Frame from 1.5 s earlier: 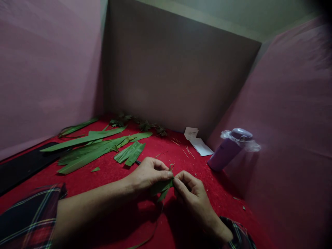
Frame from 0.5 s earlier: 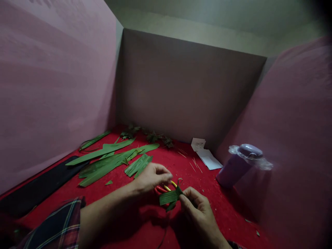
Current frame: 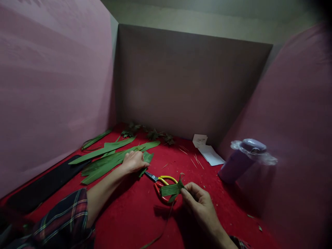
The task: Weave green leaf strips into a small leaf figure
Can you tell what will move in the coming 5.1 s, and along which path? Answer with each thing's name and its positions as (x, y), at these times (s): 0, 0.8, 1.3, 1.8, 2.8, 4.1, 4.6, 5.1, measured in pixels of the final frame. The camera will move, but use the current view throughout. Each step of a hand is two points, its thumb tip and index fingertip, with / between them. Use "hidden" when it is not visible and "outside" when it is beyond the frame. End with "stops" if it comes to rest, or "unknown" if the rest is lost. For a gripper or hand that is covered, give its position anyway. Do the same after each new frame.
woven leaf figure with stem: (177, 188) (191, 180) (195, 178) stops
short green leaf strip: (146, 162) (159, 168) (167, 181) (169, 183) (174, 181) (172, 184) (170, 181) (173, 179)
left hand: (148, 165)/(143, 164) (163, 168)/(159, 165) (172, 182)/(170, 179) (173, 183)/(171, 182) (173, 193)/(172, 193) (176, 182)/(170, 188) (174, 178)/(169, 184) (172, 179)/(176, 177)
right hand: (180, 189)/(184, 198) (197, 175)/(199, 172) (174, 171)/(175, 181) (174, 173)/(177, 181) (179, 172)/(182, 180) (176, 174)/(177, 181) (173, 176)/(176, 184) (177, 174)/(180, 184)

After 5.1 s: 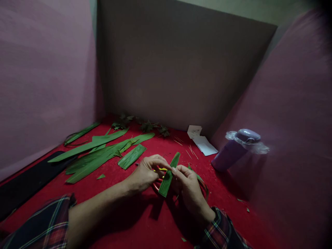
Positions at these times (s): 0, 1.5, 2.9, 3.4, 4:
short green leaf strip: (170, 174) (170, 169) (163, 159) (160, 152) (152, 152)
red and yellow scissors: (157, 174) (157, 174) (157, 174) (154, 175) (172, 170)
left hand: (168, 174)/(172, 171) (168, 172)/(168, 172) (166, 165)/(162, 166) (163, 158)/(159, 159) (151, 157)/(147, 158)
right hand: (173, 167)/(176, 177) (170, 171)/(170, 175) (177, 166)/(174, 168) (167, 182)/(161, 179) (169, 179)/(169, 167)

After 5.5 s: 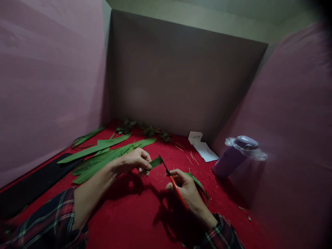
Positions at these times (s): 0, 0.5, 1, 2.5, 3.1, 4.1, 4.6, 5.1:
short green leaf strip: (155, 163) (155, 163) (162, 163) (167, 175) (164, 176) (162, 191) stops
red and yellow scissors: (171, 177) (172, 175) (152, 181) (154, 179) (155, 181) (176, 173) (181, 171) (180, 171)
left hand: (152, 168)/(149, 168) (153, 168)/(148, 169) (161, 168)/(157, 169) (167, 165)/(164, 166) (166, 166)/(163, 168) (169, 181)/(164, 184) (169, 177)/(165, 179) (169, 179)/(167, 179)
right hand: (165, 185)/(167, 177) (168, 180)/(168, 177) (162, 186)/(156, 180) (173, 174)/(170, 182) (170, 189)/(162, 184) (167, 177)/(174, 169) (170, 175)/(178, 166) (170, 175)/(177, 167)

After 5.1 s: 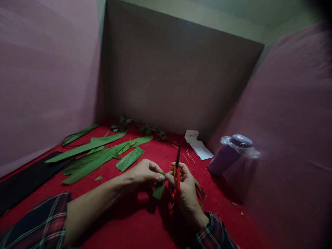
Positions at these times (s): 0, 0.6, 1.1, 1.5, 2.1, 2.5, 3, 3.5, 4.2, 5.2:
short green leaf strip: (159, 187) (151, 166) (153, 168) (154, 169) (155, 171) (155, 172) (156, 171) (155, 172) (155, 169) (155, 169)
red and yellow scissors: (177, 169) (165, 175) (165, 179) (166, 179) (166, 179) (166, 179) (166, 179) (166, 179) (168, 176) (147, 176)
left hand: (165, 177)/(163, 178) (157, 159)/(152, 160) (158, 159)/(154, 161) (157, 159)/(155, 160) (159, 161)/(157, 162) (160, 161)/(157, 162) (159, 161)/(157, 162) (159, 161)/(157, 163) (159, 160)/(156, 162) (158, 158)/(156, 159)
right hand: (166, 173)/(173, 165) (161, 182)/(163, 173) (156, 184)/(162, 184) (158, 185)/(163, 184) (159, 185)/(163, 186) (159, 184)/(164, 186) (158, 185)/(164, 186) (159, 185)/(165, 188) (160, 179)/(164, 182) (149, 184)/(141, 176)

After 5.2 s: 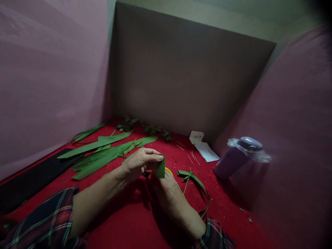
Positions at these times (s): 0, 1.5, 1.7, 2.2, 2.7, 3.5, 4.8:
woven leaf figure with stem: (189, 175) (189, 175) (189, 175) (189, 175) (189, 175) (189, 175) (171, 177)
short green leaf strip: (161, 168) (169, 175) (170, 173) (167, 172) (169, 179) (167, 172) (162, 164)
red and yellow scissors: (153, 175) (156, 188) stops
left hand: (164, 158)/(162, 158) (170, 169)/(172, 161) (169, 167)/(170, 160) (167, 172)/(170, 167) (169, 179)/(170, 181) (167, 172)/(166, 175) (164, 164)/(163, 166)
right hand: (154, 183)/(146, 175) (171, 172)/(168, 181) (174, 170)/(169, 179) (175, 172)/(173, 174) (179, 169)/(178, 175) (205, 159)/(201, 160) (175, 177)/(174, 174)

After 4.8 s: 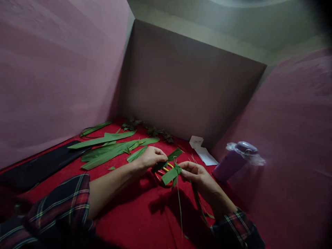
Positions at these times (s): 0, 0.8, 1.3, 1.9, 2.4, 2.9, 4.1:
short green leaf strip: (168, 160) (173, 166) (174, 168) stops
left hand: (170, 159)/(168, 161) (173, 166)/(171, 168) (172, 167)/(172, 168) (171, 170)/(174, 168) (171, 169)/(174, 168) (173, 171)/(174, 167) (176, 170)/(175, 169)
right hand: (181, 170)/(178, 169) (178, 170)/(178, 174) (178, 170)/(179, 176) (179, 170)/(179, 175) (179, 170)/(180, 176) (179, 169)/(180, 175) (179, 169)/(177, 168)

